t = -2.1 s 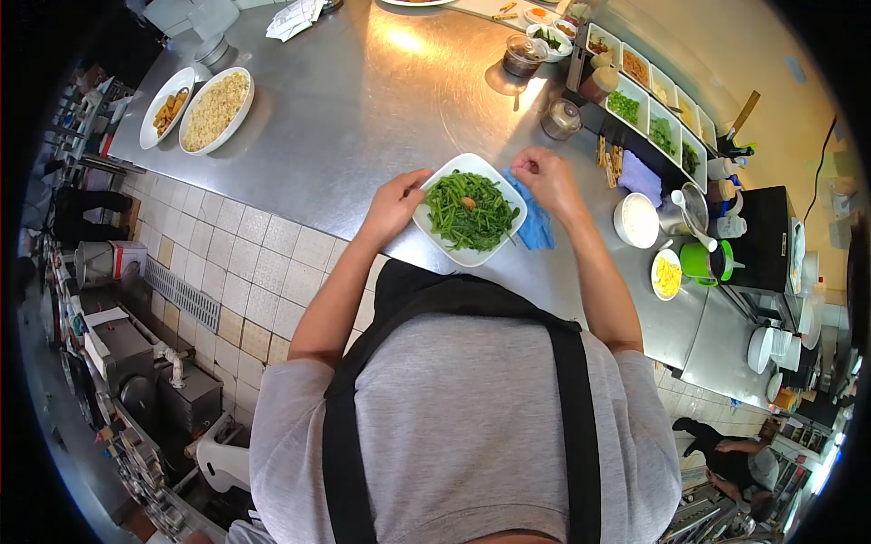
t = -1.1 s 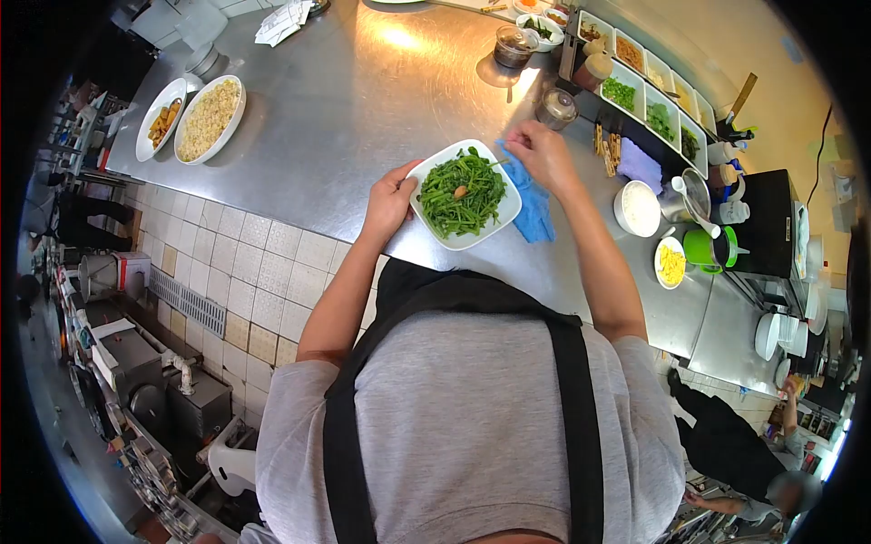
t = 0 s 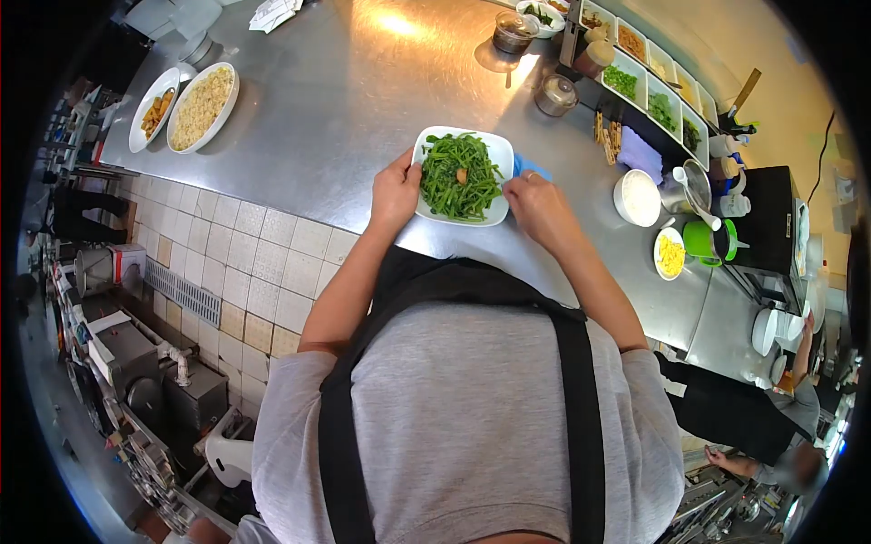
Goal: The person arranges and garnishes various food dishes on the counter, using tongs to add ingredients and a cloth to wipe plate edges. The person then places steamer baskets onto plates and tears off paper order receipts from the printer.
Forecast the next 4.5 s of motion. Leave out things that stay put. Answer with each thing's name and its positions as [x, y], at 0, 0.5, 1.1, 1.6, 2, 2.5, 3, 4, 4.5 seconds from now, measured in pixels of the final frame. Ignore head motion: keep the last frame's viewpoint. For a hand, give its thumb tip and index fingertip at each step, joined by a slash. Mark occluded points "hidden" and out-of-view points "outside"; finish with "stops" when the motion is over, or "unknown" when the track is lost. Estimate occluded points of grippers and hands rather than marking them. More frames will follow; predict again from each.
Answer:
square white bowl of green vegetables: [461, 175] [449, 163] [413, 33] outside outside outside outside outside outside
blue cloth: [531, 171] [532, 178] [513, 172] [510, 167] [512, 166] [524, 179] stops
wooden clothespin: outside outside outside outside [490, 5] [487, 40] stops
wooden clothespin: outside outside outside outside [487, 1] [477, 26] [477, 26] [468, 60] [473, 74]
left hand: [416, 165]/[420, 147] [402, 167]/[403, 151] [388, 47]/[381, 38] outside outside outside outside [333, 35]/[332, 27] [317, 97]/[317, 86]
right hand: [511, 196]/[512, 194] [495, 201]/[489, 197] [508, 197]/[517, 170] [495, 190]/[512, 161] [496, 187]/[512, 162] [487, 123]/[489, 110] [431, 12]/[452, 12] [474, 64]/[473, 52] [478, 79]/[481, 74]

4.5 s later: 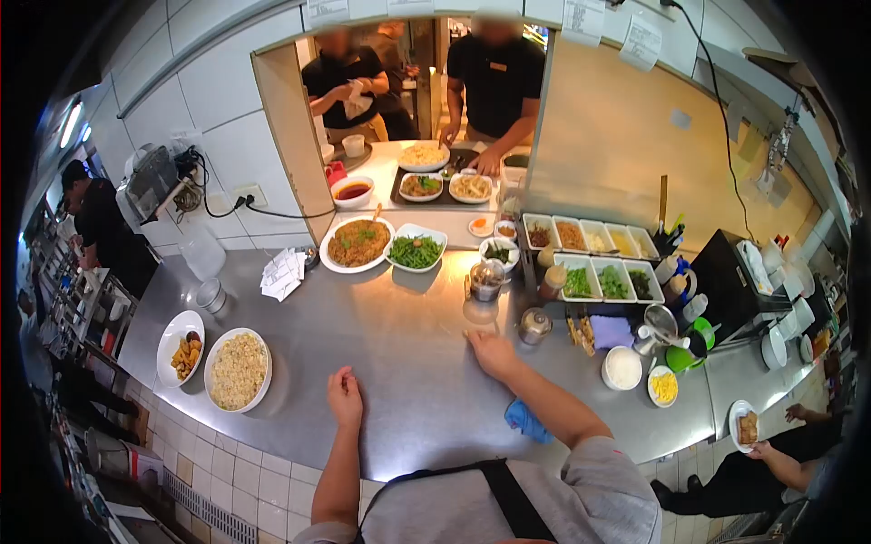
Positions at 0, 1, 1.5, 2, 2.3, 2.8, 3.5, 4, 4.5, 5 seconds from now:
blue cloth: [527, 420] [527, 420] [527, 420] [528, 412] [569, 436] stops
white plate of fried square cakes: [744, 426] [744, 426] [744, 426] [744, 426] [744, 426] [744, 426] [744, 426] [720, 391] [701, 437] [571, 410]
wooden clothespin: [467, 287] [467, 287] [467, 287] [467, 287] [455, 285] [502, 351] [558, 332] stops
wooden clothespin: [468, 335] [520, 366] [520, 366] [520, 366] [520, 366] [557, 361] [568, 339] stops
glass condiment jar with metal lid: [533, 325] [533, 325] [533, 325] [533, 325] [533, 325] [533, 325] [526, 314] [504, 301] [499, 309] [499, 309]
left hand: [352, 378]/[349, 368] [368, 374]/[352, 362] [368, 373]/[354, 361] [450, 335]/[443, 321] [474, 303]/[473, 291] [515, 370]/[517, 366] [554, 340]/[565, 326] [521, 328]/[532, 313] [572, 413]/[572, 405] [525, 386]/[528, 375]
right hand: [475, 341]/[475, 334] [576, 53]/[573, 29] [526, 210]/[515, 195] [523, 424]/[522, 402] [541, 419]/[540, 403] [566, 371]/[567, 366] [711, 406]/[707, 413] [715, 414]/[711, 419] [716, 459]/[720, 453] [603, 396]/[592, 390]

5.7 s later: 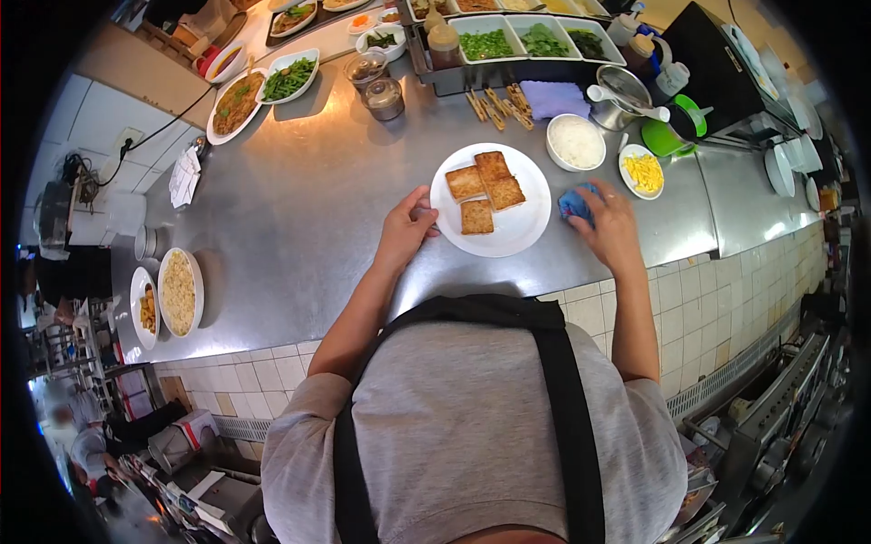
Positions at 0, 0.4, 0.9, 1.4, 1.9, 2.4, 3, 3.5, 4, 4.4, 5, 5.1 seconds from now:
blue cloth: [577, 203] [573, 218] [573, 218] [587, 209] [597, 213] [583, 228] [582, 233] [582, 228] [559, 240] [545, 221] [547, 227] [546, 215]
white plate of fried square cakes: [490, 199] [507, 201] [507, 201] [506, 200] [502, 200] [502, 204] [468, 224] [467, 223] [455, 187] stops
left hand: [438, 216]/[428, 187] [479, 241]/[467, 165] [495, 238]/[484, 165] [459, 211]/[445, 178] [455, 189]/[461, 164] [456, 190]/[461, 165] [448, 181]/[464, 165] [446, 178]/[460, 162] [397, 195]/[395, 177] [408, 179]/[408, 160] stops
right hand: [575, 224]/[579, 189] [527, 208]/[498, 150] [535, 226]/[511, 164] [597, 218]/[603, 206] [549, 211]/[546, 198] [542, 255]/[538, 251] [516, 187]/[514, 180] [524, 237]/[518, 231] [560, 209]/[557, 205] [506, 161]/[499, 154] [524, 181]/[514, 180] [521, 158]/[510, 158]

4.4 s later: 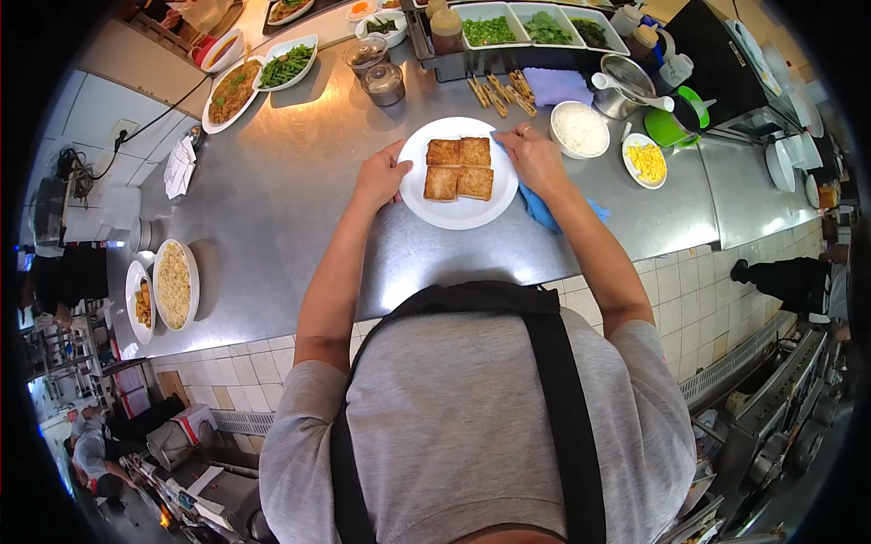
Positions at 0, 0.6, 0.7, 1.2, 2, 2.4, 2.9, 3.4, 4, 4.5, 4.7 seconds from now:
blue cloth: [548, 208] [551, 214] [550, 202] [560, 221] [574, 217] [569, 218] [528, 190] [530, 206] stops
white plate of fried square cakes: [459, 173] [459, 173] [457, 178] [461, 173] [465, 177] [412, 154] [408, 152] [414, 150] stops
left hand: [409, 165]/[409, 146] [411, 167]/[411, 148] [411, 165]/[413, 146] [414, 188]/[408, 174] [415, 171]/[412, 157] [366, 166]/[359, 154] [364, 165]/[358, 153] [372, 171]/[366, 159] stops
right hand: [509, 146]/[502, 139] [528, 166]/[518, 166] [525, 143]/[514, 143] [550, 195]/[536, 195] [492, 228]/[485, 225] [534, 232]/[526, 220] [451, 191]/[442, 182] [539, 148]/[540, 150] [562, 19]/[561, 21] [563, 21]/[569, 20] [554, 18]/[559, 18]

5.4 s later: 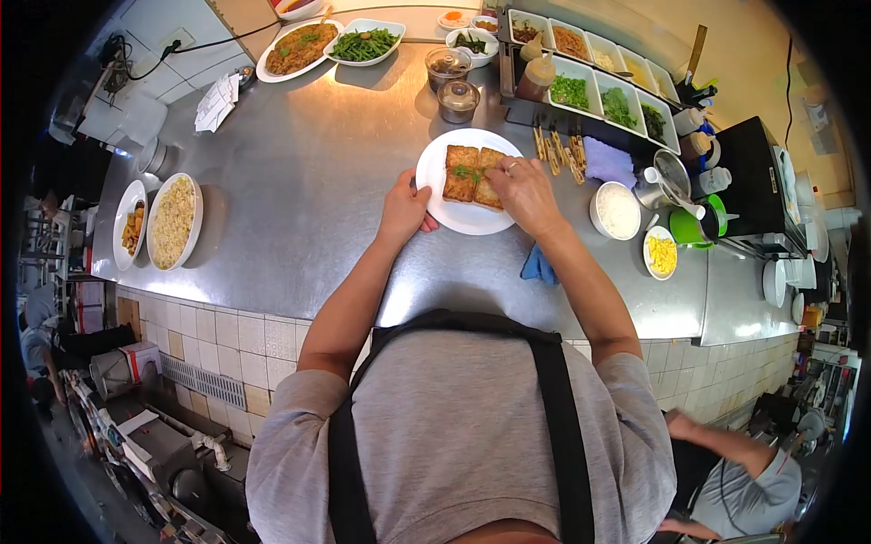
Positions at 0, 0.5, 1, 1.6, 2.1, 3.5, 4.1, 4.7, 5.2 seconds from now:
white plate of fried square cakes: [472, 181] [437, 181] [349, 122] [351, 80] [362, 66] stops
sprig of green herb garnish: [468, 174] [358, 62] stops
left hand: [429, 189]/[421, 174] [394, 190]/[387, 176] [318, 144]/[311, 137] [321, 95]/[316, 88] [314, 88]/[313, 82] [280, 194]/[278, 187] [278, 193]/[276, 187] [275, 195]/[278, 194] [169, 263]/[169, 264]
right hand: [500, 184]/[493, 175] [549, 233]/[546, 227] [538, 231]/[534, 225] [539, 234]/[539, 221] [538, 226]/[557, 201] unknown

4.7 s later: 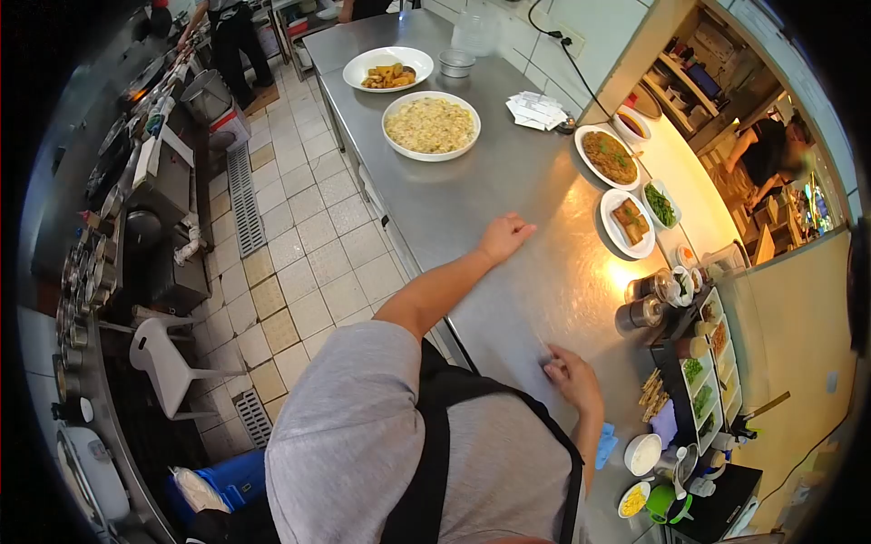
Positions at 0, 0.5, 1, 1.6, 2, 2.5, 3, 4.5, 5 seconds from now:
white plate of fried rice: [431, 125] [431, 125] [460, 114] stops
white plate of fried chicken, rice and sauce: [388, 69] [388, 69] [389, 69] [368, 89] [356, 129] [469, 228] [497, 203] stops
left hand: [525, 228]/[523, 228] [399, 140]/[391, 138] [387, 90]/[388, 96] [350, 111]/[356, 108] [312, 170]/[321, 156] [406, 234]/[420, 223] [430, 51]/[441, 50] outside [380, 79]/[388, 64]
right hand: [551, 369]/[557, 347] [540, 399]/[556, 386] [541, 390]/[557, 381] [538, 373]/[550, 366] [515, 323]/[522, 313] [508, 331]/[518, 312] [505, 269]/[515, 262] outside outside

